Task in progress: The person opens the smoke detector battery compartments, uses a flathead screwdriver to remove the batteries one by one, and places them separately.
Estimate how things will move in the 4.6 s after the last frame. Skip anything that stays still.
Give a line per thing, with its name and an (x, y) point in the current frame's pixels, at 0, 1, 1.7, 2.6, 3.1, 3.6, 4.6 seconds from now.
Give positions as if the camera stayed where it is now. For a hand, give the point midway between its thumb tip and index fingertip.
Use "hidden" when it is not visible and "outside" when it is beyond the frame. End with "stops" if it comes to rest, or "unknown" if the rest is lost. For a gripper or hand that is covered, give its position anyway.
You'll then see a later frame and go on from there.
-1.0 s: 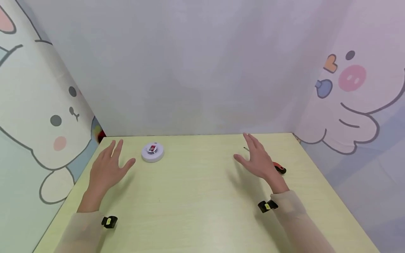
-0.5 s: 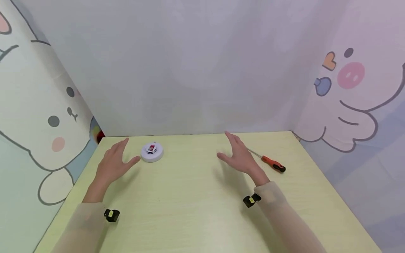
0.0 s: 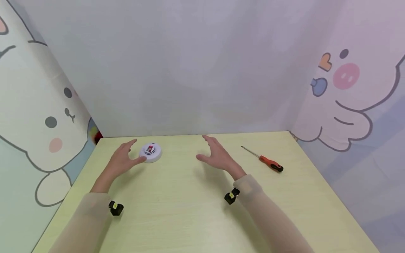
round white smoke detector: (150, 153) (150, 153) (150, 153) (154, 153) (161, 152) (173, 151) (203, 165)
left hand: (139, 150) (143, 153) (141, 154) (145, 156) (152, 155) (165, 154) (197, 169)
right hand: (199, 146) (167, 155) (160, 157) (160, 155) (166, 154) (179, 154) (210, 168)

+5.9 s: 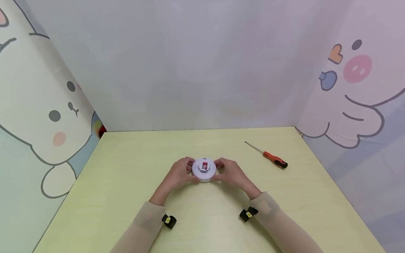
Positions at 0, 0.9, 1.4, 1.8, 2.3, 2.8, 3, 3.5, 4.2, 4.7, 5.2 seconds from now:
round white smoke detector: (204, 169) (204, 170) (204, 170) (204, 170) (204, 170) (204, 170) (203, 170) (204, 170) (204, 167) (205, 164) (204, 160)
left hand: (197, 173) (191, 170) (191, 170) (193, 171) (196, 173) (196, 174) (197, 174) (196, 172) (196, 170) (196, 167) (195, 160)
right hand: (212, 174) (216, 169) (215, 170) (213, 173) (213, 173) (212, 173) (212, 174) (212, 173) (213, 169) (214, 168) (214, 161)

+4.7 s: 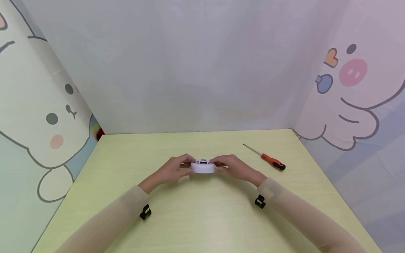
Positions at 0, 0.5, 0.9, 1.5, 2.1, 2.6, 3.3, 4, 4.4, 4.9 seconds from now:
left hand: (194, 169) (194, 162) (193, 159) (192, 159) (191, 160) (192, 164) (192, 168) (191, 168) stops
right hand: (213, 170) (212, 163) (212, 160) (212, 158) (210, 159) (211, 161) (210, 165) stops

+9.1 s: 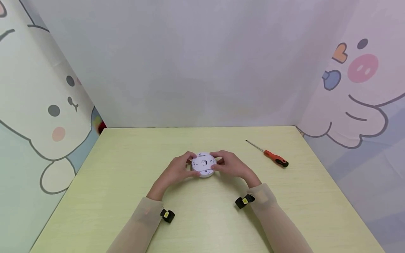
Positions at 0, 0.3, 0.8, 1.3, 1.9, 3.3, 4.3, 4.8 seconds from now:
right hand: (210, 162) (210, 162) (211, 162) (212, 162) (211, 162) (202, 166) stops

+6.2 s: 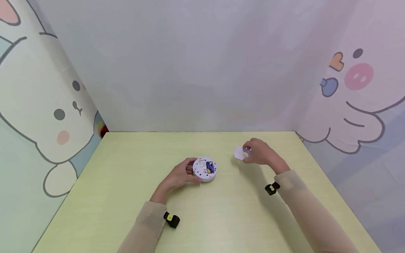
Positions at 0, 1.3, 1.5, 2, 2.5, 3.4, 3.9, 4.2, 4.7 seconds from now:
flat white plastic cover plate: (244, 153) (252, 163) stops
right hand: (245, 156) (254, 165) (254, 165) (254, 164) (261, 152) (277, 153) (277, 159) (276, 162) (274, 164)

